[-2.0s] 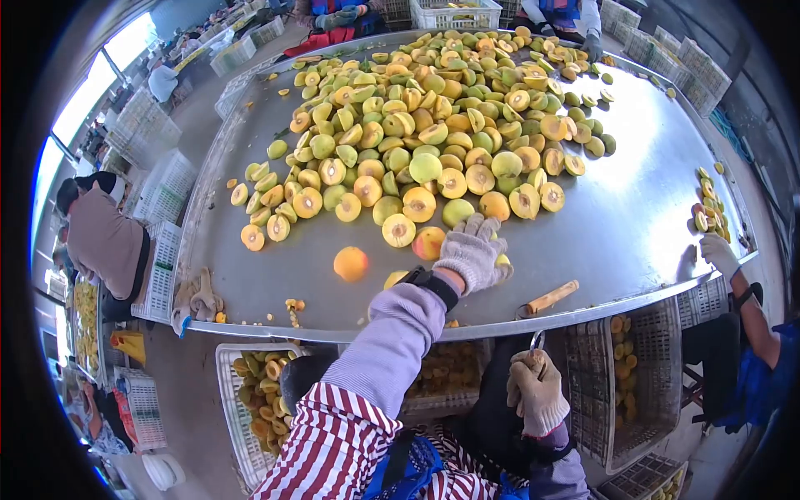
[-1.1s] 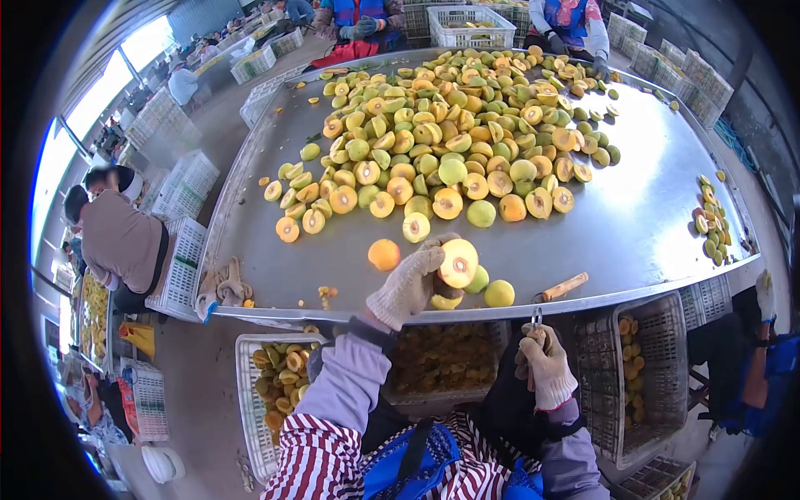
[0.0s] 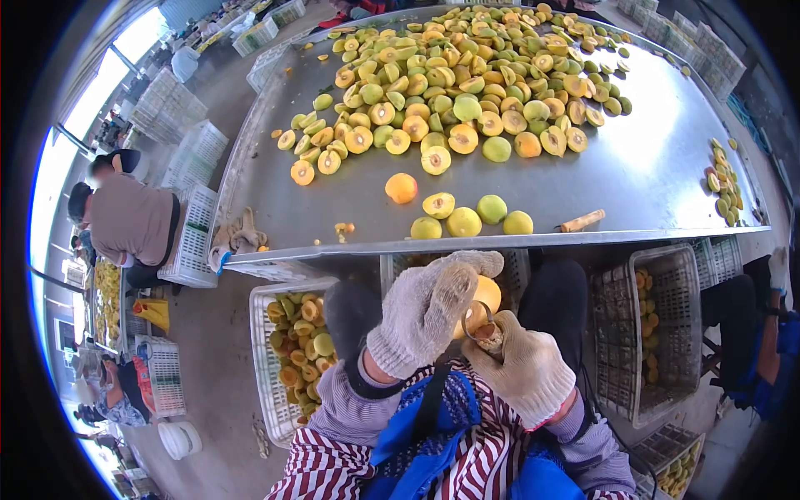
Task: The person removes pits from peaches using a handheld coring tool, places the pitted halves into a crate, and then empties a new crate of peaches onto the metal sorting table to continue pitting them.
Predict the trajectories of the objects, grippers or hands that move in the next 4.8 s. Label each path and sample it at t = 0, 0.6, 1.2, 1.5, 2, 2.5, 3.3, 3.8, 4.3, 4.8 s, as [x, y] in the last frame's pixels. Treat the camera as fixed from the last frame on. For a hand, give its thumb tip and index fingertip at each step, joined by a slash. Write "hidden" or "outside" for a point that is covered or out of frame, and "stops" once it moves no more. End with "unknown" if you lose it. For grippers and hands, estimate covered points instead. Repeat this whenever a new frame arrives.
metal loop coring tool: [482, 326] [482, 330] [512, 316] [505, 320] [490, 308] [522, 286] [481, 313] [490, 328] [485, 322] [480, 316]
yellow peach half with red blush: [479, 301] [483, 305] [515, 282] [493, 282] [481, 280] [466, 298] [465, 288] [494, 304] [493, 293] [495, 291]
left hand: [464, 272]/[486, 261] [482, 273]/[495, 272] [513, 266]/[523, 253] [495, 292]/[491, 237] [485, 284]/[485, 238] [480, 312]/[478, 266] [445, 297]/[455, 246] [509, 276]/[516, 272] [508, 292]/[515, 257] [484, 280]/[505, 254]
right hand: [466, 347]/[491, 337] [464, 345]/[488, 331] [485, 338]/[476, 335] [479, 334]/[485, 324] [474, 325]/[500, 308] [503, 309]/[523, 296] [459, 341]/[476, 323] [474, 362]/[485, 383] [478, 344]/[488, 372] [480, 344]/[472, 363]

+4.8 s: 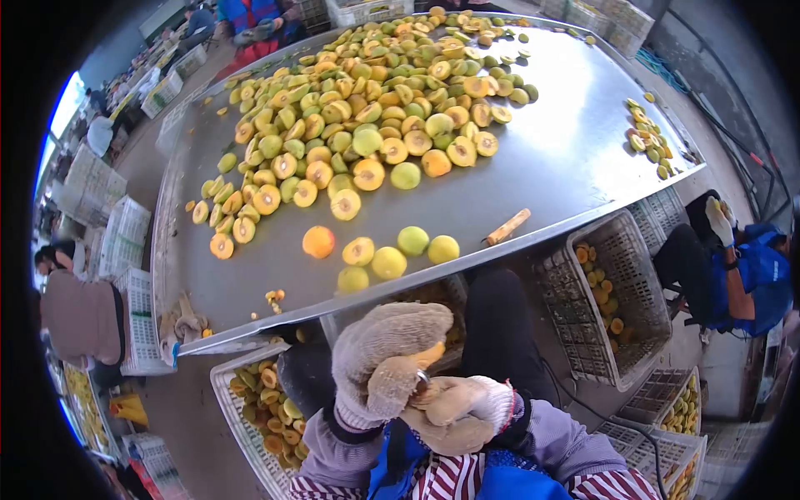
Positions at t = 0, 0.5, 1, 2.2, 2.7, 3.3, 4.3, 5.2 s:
metal loop coring tool: [420, 381] [396, 342] [410, 327] [411, 350] [434, 374] [443, 414] [441, 409] hidden
yellow peach half with red blush: [428, 354] [286, 286] [258, 297] [258, 297] [258, 297] [258, 297] [258, 297] hidden
orange-red peach half: [319, 241] [319, 241] [325, 241] [387, 337] [401, 342] [428, 382] [402, 339] hidden
left hand: [407, 370]/[427, 319] [290, 286]/[272, 265] [298, 228]/[314, 221] [361, 339]/[379, 290] [432, 345]/[423, 304] [455, 391]/[461, 336] [369, 313]/[411, 289] unknown
right hand: [427, 408]/[427, 424] [392, 374]/[390, 371] [399, 355]/[405, 347] [396, 381]/[408, 361] [420, 400]/[431, 412] [459, 426]/[457, 444] [455, 449]/[446, 449] unknown

